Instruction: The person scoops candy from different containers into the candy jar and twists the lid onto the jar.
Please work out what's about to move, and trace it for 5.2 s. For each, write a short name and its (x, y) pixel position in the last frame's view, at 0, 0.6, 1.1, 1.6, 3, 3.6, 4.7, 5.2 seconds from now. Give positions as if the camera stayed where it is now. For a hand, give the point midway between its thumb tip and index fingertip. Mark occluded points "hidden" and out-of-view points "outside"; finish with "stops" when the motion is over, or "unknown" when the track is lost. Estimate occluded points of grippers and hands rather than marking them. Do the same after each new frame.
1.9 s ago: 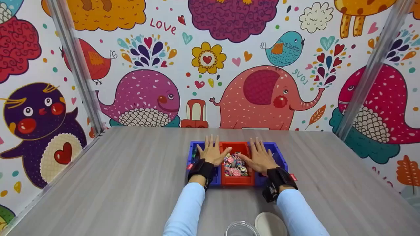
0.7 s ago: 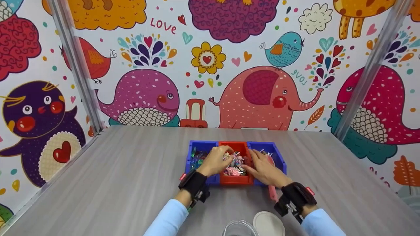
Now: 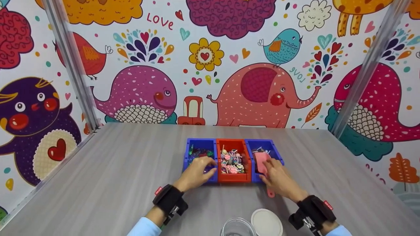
pink plastic scoop: (264, 168) (267, 169) (267, 170) (268, 170) (272, 157) (273, 159) (273, 165) (272, 165)
left hand: (216, 170) (188, 162) (188, 161) (188, 159) (188, 164) stops
right hand: (260, 172) (267, 175) (267, 181) (268, 183) (277, 158) (277, 161) (275, 170) (274, 170)

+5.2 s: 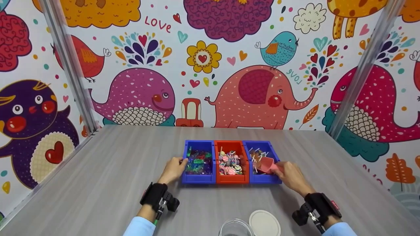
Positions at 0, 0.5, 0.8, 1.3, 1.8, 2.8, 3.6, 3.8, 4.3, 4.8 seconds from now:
left hand: (186, 166) (186, 166) (187, 166) (187, 166) (186, 166) (187, 166) (189, 158) (201, 163) (229, 214) (233, 234)
right hand: (272, 171) (272, 171) (272, 172) (274, 173) (272, 173) (273, 173) (275, 174) (276, 174) (280, 174) (282, 176)

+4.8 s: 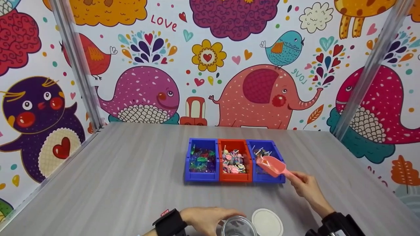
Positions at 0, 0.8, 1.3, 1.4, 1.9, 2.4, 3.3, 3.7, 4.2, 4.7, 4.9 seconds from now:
pink plastic scoop: (276, 168) (273, 170) (272, 171) (272, 171) (270, 173) (264, 177) (260, 191) (259, 189) (259, 190) stops
clear plastic jar: (238, 229) (239, 227) (238, 219) (237, 216) (234, 206) stops
translucent orange lollipops: (264, 162) (261, 165) (259, 166) (259, 166) (257, 168) (251, 174) (250, 194) (251, 193) (249, 193) (233, 207) (233, 207)
left hand: (236, 232) (236, 232) (234, 222) (234, 220) (234, 208) (234, 207) (233, 206) stops
right hand: (285, 175) (282, 178) (281, 179) (281, 178) (280, 180) (276, 184) (272, 193) (271, 191) (269, 195) (266, 197) (264, 198)

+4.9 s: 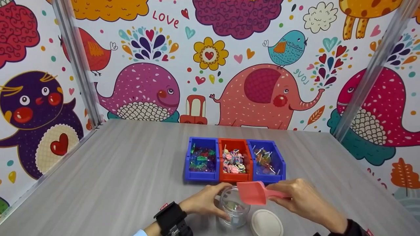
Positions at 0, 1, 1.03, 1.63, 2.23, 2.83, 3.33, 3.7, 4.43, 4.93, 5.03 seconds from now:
pink plastic scoop: (257, 193) (253, 184) (252, 183) (251, 163) (246, 160) hidden hidden hidden (245, 166) stops
left hand: (232, 205) (230, 202) (229, 201) (193, 158) (189, 160) stops
right hand: (265, 199) (265, 188) (265, 187) (259, 168) (250, 164) (245, 160) (240, 162) (236, 165) (245, 163) stops

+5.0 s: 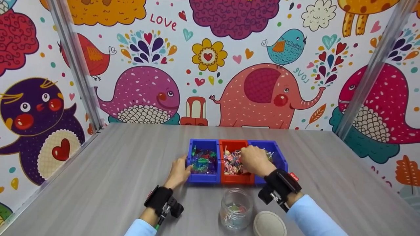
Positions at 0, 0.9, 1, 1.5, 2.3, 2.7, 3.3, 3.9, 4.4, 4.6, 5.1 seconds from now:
right hand: (245, 163) (247, 164) (247, 163) (249, 169) (244, 172) (244, 172) (244, 170) (243, 170) (245, 171) (246, 171) (251, 171)

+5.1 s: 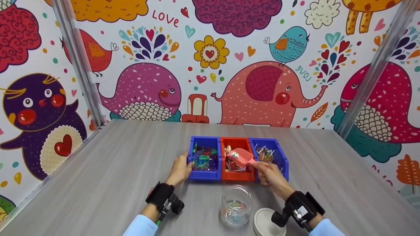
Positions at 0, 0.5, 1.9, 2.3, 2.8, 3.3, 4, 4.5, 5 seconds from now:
pink plastic scoop: (245, 159) (246, 158) (257, 180) (258, 190) (260, 191) (261, 189) (258, 192) (257, 191) (253, 188)
multicolored swirl lollipop: (235, 155) (236, 154) (243, 178) (243, 191) (247, 194) (248, 191) (236, 205) stops
left hand: (191, 160) (191, 160) (235, 195) (238, 203) (238, 204) (238, 205) (238, 205) (238, 203) (222, 181)
right hand: (251, 168) (256, 169) (272, 186) (272, 191) (272, 192) (271, 192) (264, 198) stops

